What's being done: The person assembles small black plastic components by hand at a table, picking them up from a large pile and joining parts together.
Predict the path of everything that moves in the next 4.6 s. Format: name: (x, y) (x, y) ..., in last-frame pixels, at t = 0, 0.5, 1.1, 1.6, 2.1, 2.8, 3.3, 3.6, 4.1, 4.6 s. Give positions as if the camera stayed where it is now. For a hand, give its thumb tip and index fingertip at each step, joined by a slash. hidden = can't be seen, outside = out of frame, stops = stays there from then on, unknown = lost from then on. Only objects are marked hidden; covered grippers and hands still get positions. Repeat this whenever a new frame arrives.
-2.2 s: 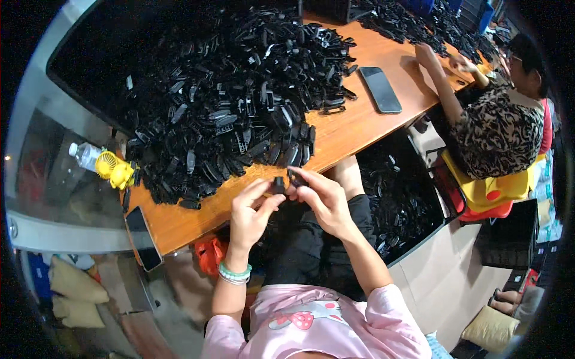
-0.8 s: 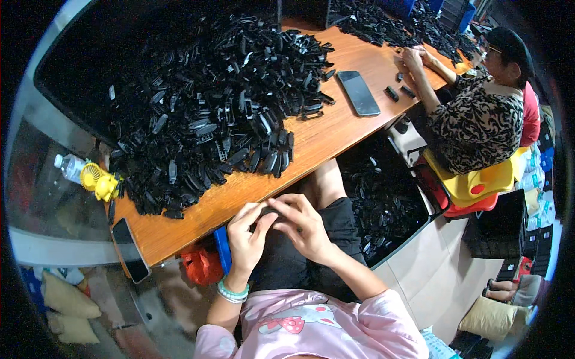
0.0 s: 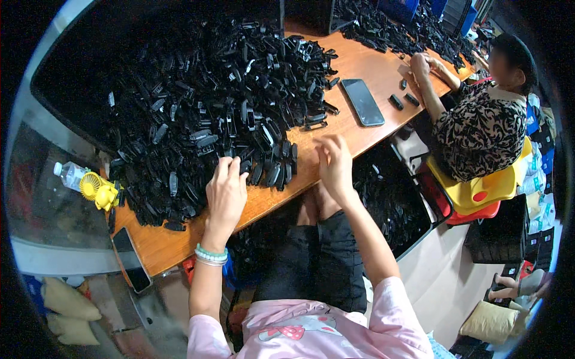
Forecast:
small black plastic clip: (243, 168) (256, 194) (277, 218) (275, 227) (279, 232) hidden hidden hidden hidden hidden
long black plastic shell: hidden (318, 149) (290, 219) (286, 226) (286, 231) hidden hidden hidden hidden hidden
small black plastic clip: hidden hidden hidden hidden hidden hidden (231, 186) (249, 212) (257, 229) (255, 225)
long black plastic shell: hidden hidden hidden hidden hidden hidden (247, 142) (270, 189) (267, 229) (260, 224)
left hand: (242, 172)/(237, 161) (261, 198)/(247, 188) (282, 225)/(275, 209) (281, 232)/(274, 218) (285, 235)/(282, 220) (229, 182)/(227, 177) (227, 187)/(226, 181) (247, 216)/(246, 201) (258, 235)/(251, 221) (264, 228)/(258, 218)
right hand: (317, 149)/(314, 141) (317, 154)/(325, 136) (294, 227)/(286, 204) (291, 235)/(284, 216) (286, 240)/(287, 220) (267, 166)/(261, 159) (261, 146)/(258, 137) (273, 191)/(264, 175) (272, 235)/(259, 214) (272, 231)/(257, 206)

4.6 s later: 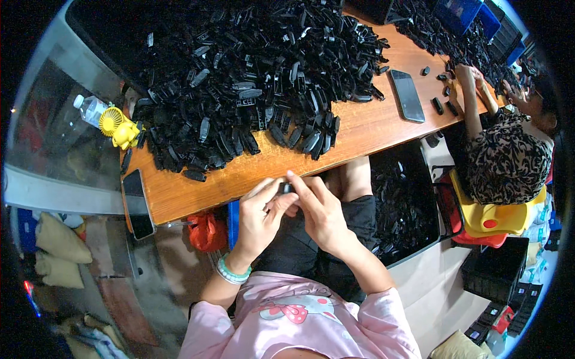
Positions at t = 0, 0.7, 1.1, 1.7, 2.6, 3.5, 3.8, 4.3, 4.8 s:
small black plastic clip: hidden hidden (264, 139) (294, 177) (289, 181) hidden hidden hidden hidden
long black plastic shell: hidden hidden hidden (314, 172) (295, 181) hidden hidden hidden hidden
small black plastic clip: hidden hidden hidden hidden hidden hidden (271, 143) (282, 174) (288, 185)
long black plastic shell: hidden hidden hidden hidden hidden hidden hidden (298, 174) (298, 188)
left hand: (293, 193)/(288, 182) (282, 136)/(280, 131) (277, 144)/(270, 140) (293, 183)/(289, 168) (294, 183)/(293, 174) (264, 139)/(262, 134) (269, 144)/(270, 130) (280, 179)/(279, 165) (286, 189)/(282, 174)
right hand: (298, 199)/(291, 168) (303, 171)/(301, 161) (306, 111)/(311, 109) (315, 177)/(309, 148) (307, 192)/(298, 165) (286, 112)/(288, 110) (285, 104)/(288, 102) (297, 178)/(288, 155) (301, 194)/(296, 170)

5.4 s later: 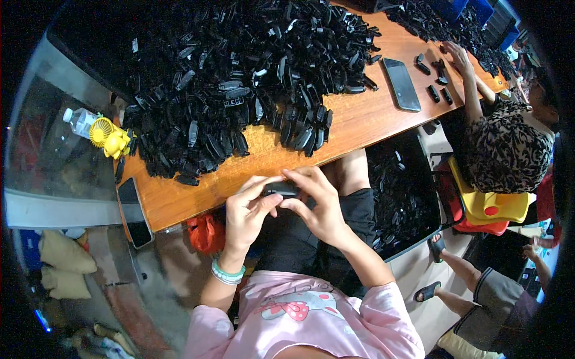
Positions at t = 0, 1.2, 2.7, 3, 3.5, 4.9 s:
small black plastic clip: hidden (251, 170) (282, 191) hidden hidden hidden
long black plastic shell: hidden hidden hidden hidden (283, 95) (290, 192)
left hand: (280, 191)/(278, 174) (254, 171)/(246, 161) (282, 191)/(287, 178) (263, 123)/(265, 121) (277, 123)/(274, 124) (281, 198)/(275, 180)
right hand: (283, 200)/(287, 175) (282, 127)/(280, 109) (299, 191)/(301, 179) (284, 187)/(280, 182) (291, 106)/(286, 98) (295, 201)/(286, 176)

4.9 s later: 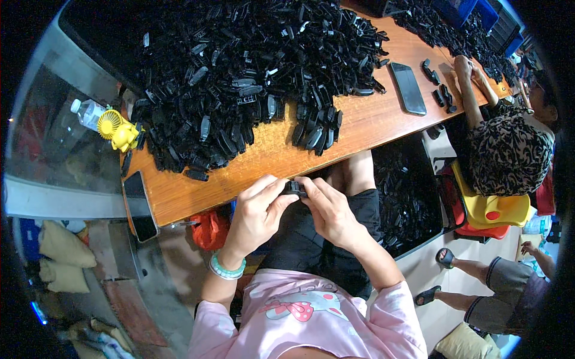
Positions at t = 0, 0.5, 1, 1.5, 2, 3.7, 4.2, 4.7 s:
small black plastic clip: hidden hidden hidden (280, 153) (291, 178) hidden hidden hidden
long black plastic shell: hidden hidden hidden (298, 135) (302, 178) hidden hidden hidden
small black plastic clip: hidden hidden hidden hidden hidden (278, 163) (296, 182) (302, 192)
long black plastic shell: hidden hidden hidden hidden hidden (334, 150) (328, 175) (311, 194)
left hand: (292, 195)/(286, 177) (298, 193)/(301, 180) (267, 107)/(265, 106) (280, 159)/(274, 142) (289, 183)/(282, 168) (284, 161)/(283, 149) (296, 189)/(292, 175) (302, 198)/(297, 184)
right hand: (305, 198)/(298, 173) (301, 199)/(305, 181) (290, 76)/(285, 70) (303, 144)/(302, 122) (304, 186)/(300, 164) (330, 146)/(333, 146) (334, 167)/(328, 159) (312, 201)/(309, 181)

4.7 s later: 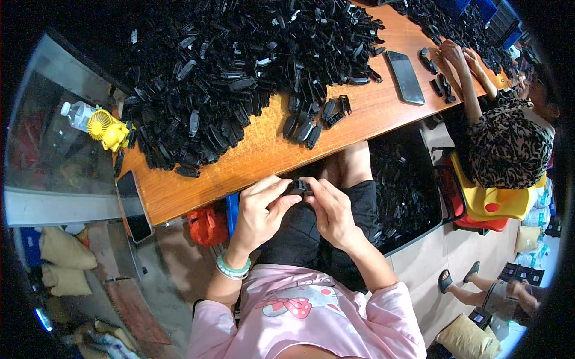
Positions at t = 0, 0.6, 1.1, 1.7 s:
left hand: (296, 192)/(290, 178) (298, 197)/(303, 183) (312, 135)/(307, 134) (276, 176)/(277, 164)
right hand: (306, 195)/(303, 175) (301, 202)/(308, 184) (348, 136)/(344, 129) (308, 137)/(301, 127)

